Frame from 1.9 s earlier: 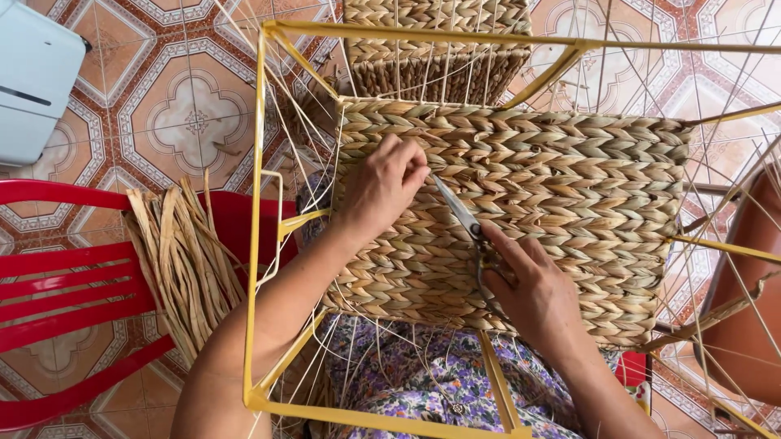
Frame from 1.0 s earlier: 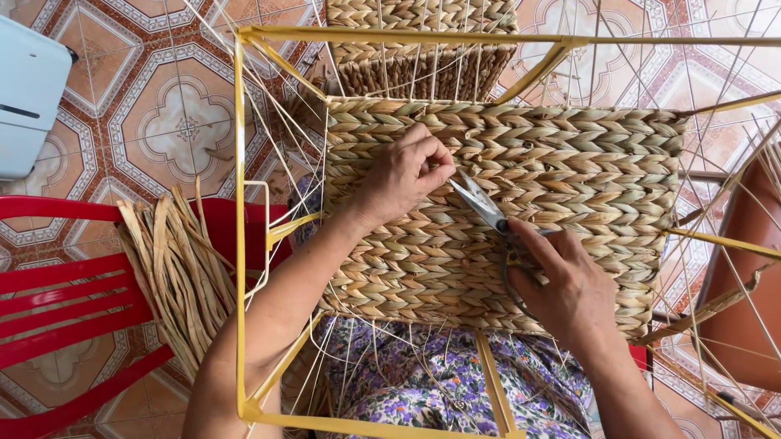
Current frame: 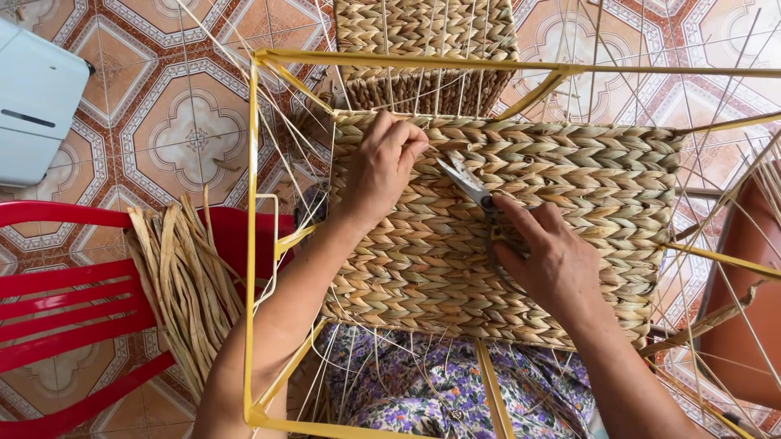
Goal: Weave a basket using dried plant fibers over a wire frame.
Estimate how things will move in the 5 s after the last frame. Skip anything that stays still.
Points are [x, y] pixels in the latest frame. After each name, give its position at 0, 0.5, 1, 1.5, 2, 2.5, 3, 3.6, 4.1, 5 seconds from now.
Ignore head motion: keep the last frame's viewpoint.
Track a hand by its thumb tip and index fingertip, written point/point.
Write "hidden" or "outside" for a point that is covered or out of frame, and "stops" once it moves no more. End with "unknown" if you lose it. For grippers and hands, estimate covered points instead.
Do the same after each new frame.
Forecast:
metal scissors: [486, 201] [493, 207] [480, 187] [475, 201] [542, 233] [537, 230] [530, 222] [526, 222] [533, 226] [511, 218]
left hand: [429, 144]/[418, 142] [418, 122]/[418, 119] [444, 137]/[437, 133] [428, 103]/[427, 108] [477, 170]/[470, 163] [487, 168]/[479, 166] [484, 168]/[478, 165] [485, 169]/[479, 164] [467, 157]/[461, 153] [469, 161]/[462, 162]
right hand: [497, 249]/[500, 198] [503, 253]/[502, 205] [491, 235]/[494, 183] [489, 247]/[490, 196] [549, 280]/[554, 230] [543, 278]/[550, 226] [536, 271]/[542, 221] [532, 271]/[538, 218] [540, 277]/[545, 227] [514, 263]/[520, 216]

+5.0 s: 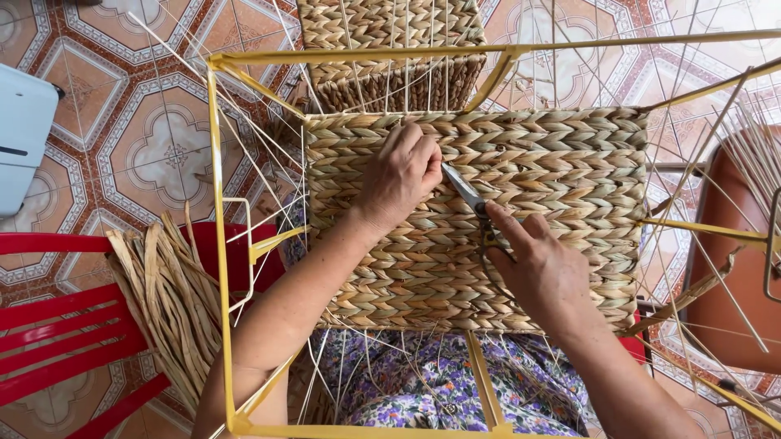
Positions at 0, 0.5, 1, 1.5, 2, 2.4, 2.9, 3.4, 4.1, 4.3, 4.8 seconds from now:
metal scissors: [481, 209] [512, 227] [531, 226] [516, 251] [508, 254] [498, 254] [518, 247] [511, 220] [495, 209] [529, 199] [526, 184]
left hand: [435, 156]/[428, 157] [434, 157]/[425, 155] [423, 147]/[421, 140] [368, 241]/[382, 227] [180, 378]/[231, 346] [302, 270]/[312, 233] [475, 169]/[478, 167] [454, 154]/[451, 152] [462, 140]/[463, 137] [460, 137]/[462, 132] [468, 115]/[471, 109]
right hand: [489, 253]/[490, 206] [518, 275]/[520, 228] [536, 275]/[543, 226] [528, 295]/[533, 247] [520, 301]/[520, 249] [510, 300]/[510, 249] [525, 295]/[533, 245] [518, 269]/[525, 218] [503, 261]/[507, 211] [527, 251]/[536, 202] [528, 232]/[537, 184]

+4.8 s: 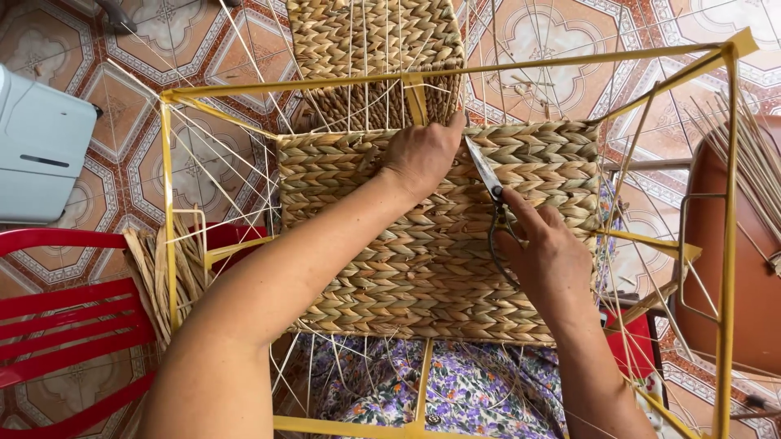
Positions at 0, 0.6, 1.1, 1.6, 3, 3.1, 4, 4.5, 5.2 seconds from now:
metal scissors: [497, 191] [486, 185] [521, 219] [534, 226] [557, 361] [584, 401] [709, 405] [734, 401] [536, 392]
yellow wire basket frame with woven base: [439, 232] [439, 232] [439, 232] [439, 232] [311, 191] [294, 172] [382, 216] [432, 243] [442, 257]
left hand: [447, 125]/[450, 119] [450, 132]/[449, 126] [456, 150]/[461, 136] [456, 159]/[455, 160] outside outside outside/[54, 411] [222, 342]/[212, 272] [218, 330]/[136, 291]
right hand: [498, 238]/[508, 192] [484, 229]/[497, 185] [520, 263]/[534, 221] [527, 271]/[546, 229] [564, 401]/[565, 357] [606, 428]/[594, 384] outside/[710, 384] outside/[718, 403] [551, 420]/[535, 365]

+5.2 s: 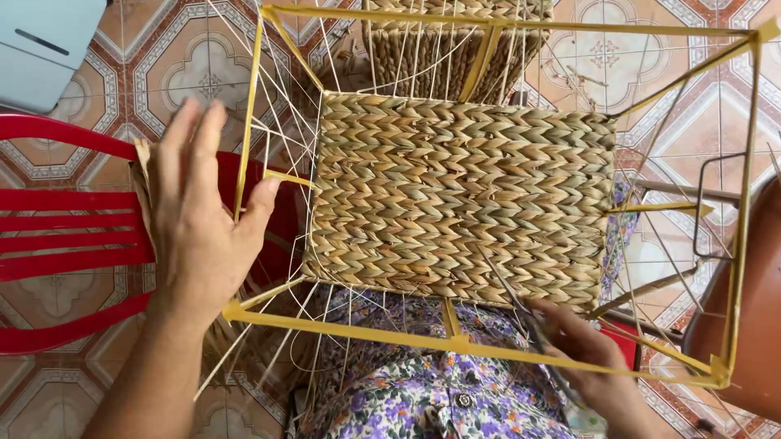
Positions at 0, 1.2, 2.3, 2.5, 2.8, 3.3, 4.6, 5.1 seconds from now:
metal scissors: [532, 324] [489, 219] outside outside [621, 316] [620, 313] outside outside
left hand: [280, 182]/[228, 113] [452, 171]/[446, 164] [444, 214]/[462, 176] [467, 223]/[478, 199] [551, 231]/[567, 238] [560, 238]/[575, 242] [538, 257]/[557, 251] [463, 248]/[494, 224]
right hand: [542, 348]/[536, 302] [488, 262]/[496, 223] outside outside/[659, 434] [595, 362]/[620, 327] [591, 358]/[616, 321] outside [778, 335]/outside

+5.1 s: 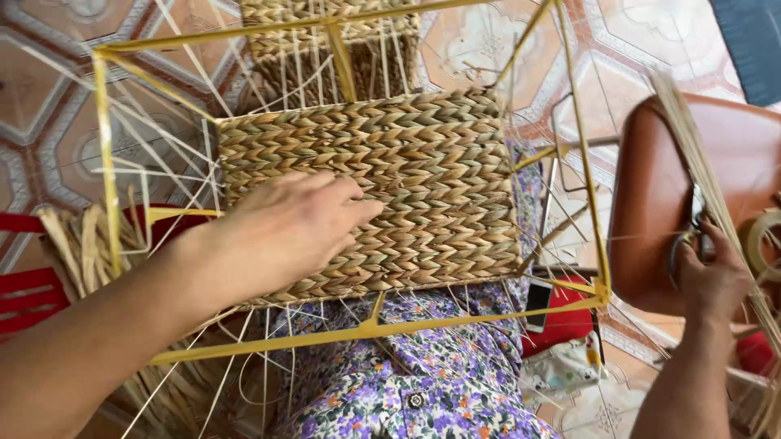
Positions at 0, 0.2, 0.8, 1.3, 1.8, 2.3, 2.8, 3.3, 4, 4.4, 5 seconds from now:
metal scissors: [696, 229] [711, 234] [637, 343] stops
yellow wire basket frame with woven base: [370, 195] [370, 195] [357, 213] [332, 275] [368, 223] [348, 226] [354, 214] [318, 244] [303, 251] stops
left hand: [348, 239]/[374, 209] [159, 235]/[159, 193] [193, 350]/[195, 335] [51, 333]/[94, 280] [161, 179]/[190, 159] [140, 245]/[155, 232] [208, 256]/[216, 237] [234, 232]/[244, 236] [200, 193]/[180, 184] [196, 190]/[160, 183] [313, 340]/[319, 346]
right hand: [689, 251]/[710, 234] [690, 263]/[718, 246] [537, 288]/[532, 276] [596, 250]/[566, 242] [538, 155]/[521, 167] [586, 131]/[577, 117] [378, 399]/[367, 390] [263, 318]/[247, 309] [413, 312]/[402, 297] [388, 251]/[392, 219] [395, 170]/[400, 162]

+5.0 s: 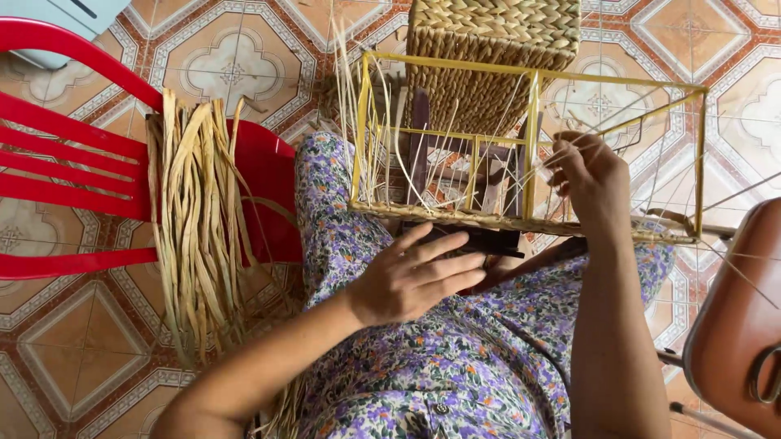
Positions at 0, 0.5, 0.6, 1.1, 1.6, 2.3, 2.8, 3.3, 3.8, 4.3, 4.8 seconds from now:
yellow wire basket frame with woven base: [525, 180] [533, 183] [534, 185] [531, 183] [514, 173] [463, 165] [447, 165] [443, 150] [447, 150] [445, 148] [452, 150]
red plastic chair: [139, 180] [139, 180] [139, 180] [139, 180] [139, 180] [139, 180] [127, 213] [134, 231] [140, 233] stops
single dried fiber strand: hidden hidden hidden hidden hidden hidden hidden hidden hidden [220, 264] [169, 298]
left hand: [456, 273]/[476, 273] [467, 222]/[519, 218] [462, 218]/[517, 220] [471, 222]/[516, 221] [471, 245]/[499, 234] [192, 232]/[175, 224] [121, 294]/[111, 310] [145, 309]/[140, 305] [159, 309]/[161, 328] [246, 259]/[233, 258] [189, 267]/[194, 272]
right hand: [561, 155]/[557, 154] [650, 239]/[664, 223] [626, 225]/[641, 207] [669, 185]/[650, 186] [757, 236]/[716, 227] [566, 241]/[560, 239] [536, 231]/[529, 231] [511, 208]/[508, 199] stops

